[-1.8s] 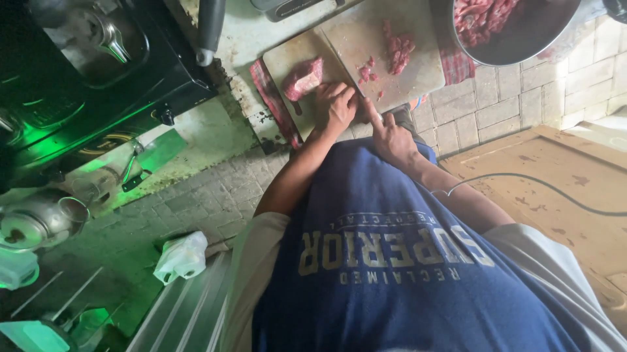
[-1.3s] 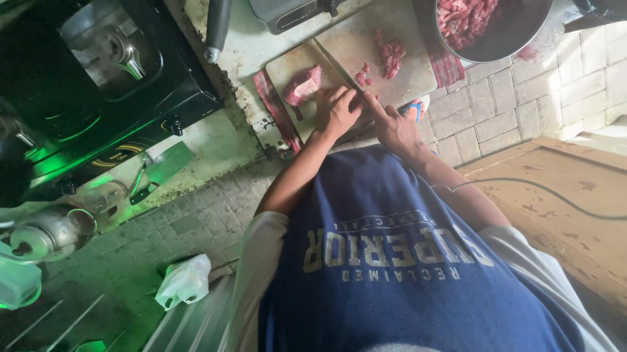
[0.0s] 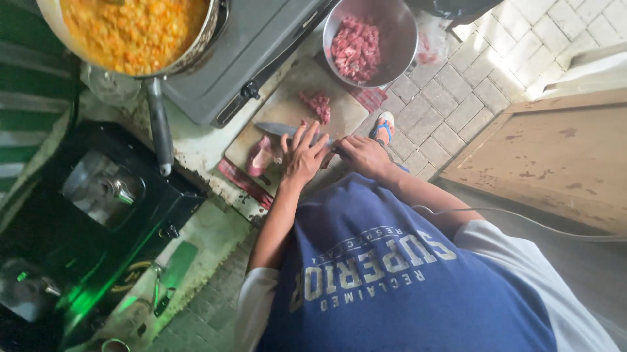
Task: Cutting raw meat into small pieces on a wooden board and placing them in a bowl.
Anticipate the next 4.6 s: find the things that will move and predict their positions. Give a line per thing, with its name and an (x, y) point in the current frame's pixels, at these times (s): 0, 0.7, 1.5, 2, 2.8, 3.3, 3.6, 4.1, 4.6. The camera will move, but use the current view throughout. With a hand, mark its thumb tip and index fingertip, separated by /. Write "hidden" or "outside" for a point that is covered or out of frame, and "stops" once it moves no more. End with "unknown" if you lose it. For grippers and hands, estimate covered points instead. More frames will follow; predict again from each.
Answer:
kitchen knife with dark handle: (304, 136) (342, 133) (328, 142) (353, 118) (307, 150) (349, 145) (312, 132) (317, 110) (315, 107)
handful of diced raw meat: (316, 105) (316, 105) (316, 105) (317, 106) (309, 78) (302, 51) (383, 24) hidden hidden
left hand: (326, 146)/(326, 135) (315, 134)/(295, 116) (316, 135)/(289, 125) (323, 115)/(298, 102) (298, 108)/(289, 102) (294, 33)/(296, 20) (403, 21)/outside (375, 23)/(368, 41) (401, 2)/(393, 8)
right hand: (341, 155)/(340, 146) (379, 150)/(375, 132) (352, 159)/(348, 146) (374, 133)/(373, 118) (337, 158)/(336, 148) (393, 164)/(392, 149) (377, 124)/(368, 118) (421, 91)/(403, 82) outside

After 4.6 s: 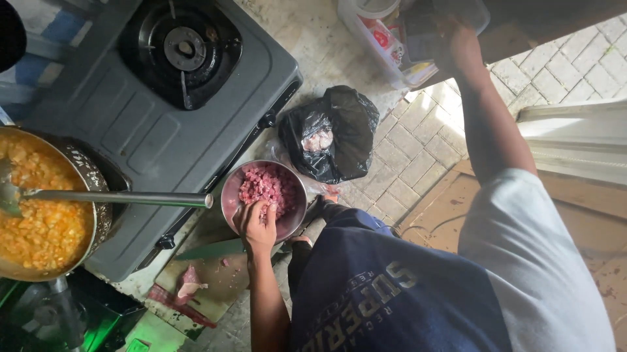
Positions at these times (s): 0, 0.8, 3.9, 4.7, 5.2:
chunk of raw meat with fat: (188, 286) (188, 286) (218, 268) (208, 273) (218, 280)
left hand: (270, 204)/(267, 203) (263, 197)/(257, 193) (224, 283)/(214, 281) (221, 282)/(186, 276) (202, 280)/(201, 274)
right hand: (440, 40)/(432, 18) (399, 35)/(413, 4) unknown

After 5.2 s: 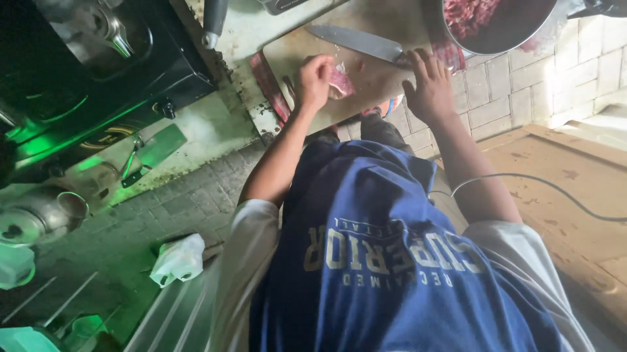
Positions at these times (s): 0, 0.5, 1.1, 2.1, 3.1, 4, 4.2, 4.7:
kitchen knife with dark handle: (374, 46) (380, 58) (410, 92) (380, 64) (390, 63) (395, 62) (422, 72) (421, 63)
chunk of raw meat with fat: (337, 81) (341, 78) (320, 69) (356, 73) stops
left hand: (330, 66)/(333, 57) (328, 85)/(345, 69) (330, 73)/(313, 69) (354, 78)/(356, 70) (358, 82)/(360, 73) (354, 83)/(356, 74) (353, 83)/(355, 74) (362, 93)/(363, 85)
right hand: (407, 80)/(412, 51) (410, 83)/(411, 75) (409, 139)/(413, 116) (397, 109)/(394, 87) (397, 119)/(393, 95) (407, 121)/(402, 98) (421, 129)/(417, 105) (424, 130)/(421, 107)

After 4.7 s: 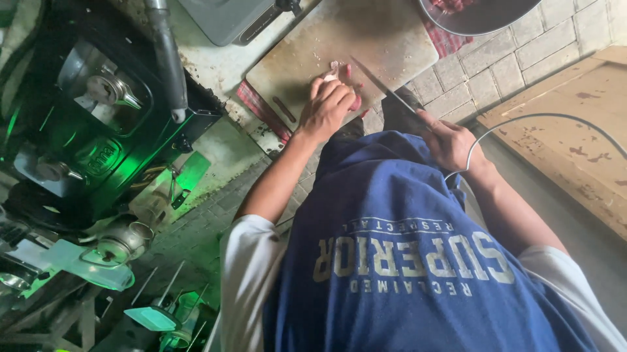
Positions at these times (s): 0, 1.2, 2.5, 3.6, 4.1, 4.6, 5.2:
kitchen knife with dark handle: (390, 93) (374, 101) (358, 96) (347, 94) (338, 86) (351, 96) (352, 93)
chunk of raw meat with fat: (344, 86) (328, 83) (322, 76) (331, 77) stops
left hand: (353, 106)/(351, 100) (329, 105)/(325, 102) (319, 88)/(326, 81) (331, 81)/(331, 91) (329, 83)/(331, 90) (327, 88)/(327, 93) (325, 72)/(323, 77)
right hand: (425, 135)/(417, 112) (402, 139)/(398, 116) (393, 140)/(386, 110) (376, 131)/(368, 104) (370, 125)/(361, 98) (386, 135)/(375, 111) (384, 131)/(378, 105)

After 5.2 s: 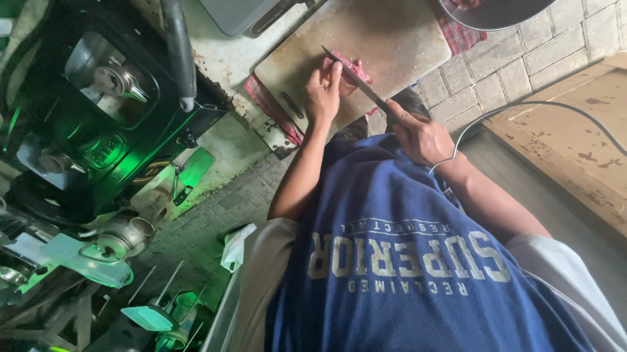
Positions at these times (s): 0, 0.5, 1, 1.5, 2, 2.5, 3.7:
kitchen knife with dark handle: (363, 87) (361, 83) (364, 86) (364, 89) (356, 89) (357, 93) (336, 95)
chunk of raw meat with fat: (345, 72) (345, 70) (343, 72) (345, 77) (338, 75) (343, 83) (326, 84)
left hand: (336, 66)/(333, 72) (334, 61)/(331, 75) (331, 69)/(337, 87) (328, 74)/(320, 64) (309, 66)/(306, 63) (312, 69)/(315, 76) (321, 83)/(316, 86)
right hand: (396, 127)/(390, 99) (393, 124)/(387, 97) (398, 128)/(390, 98) (397, 128)/(391, 99) (389, 128)/(382, 101) (386, 129)/(380, 102) (370, 131)/(362, 104)

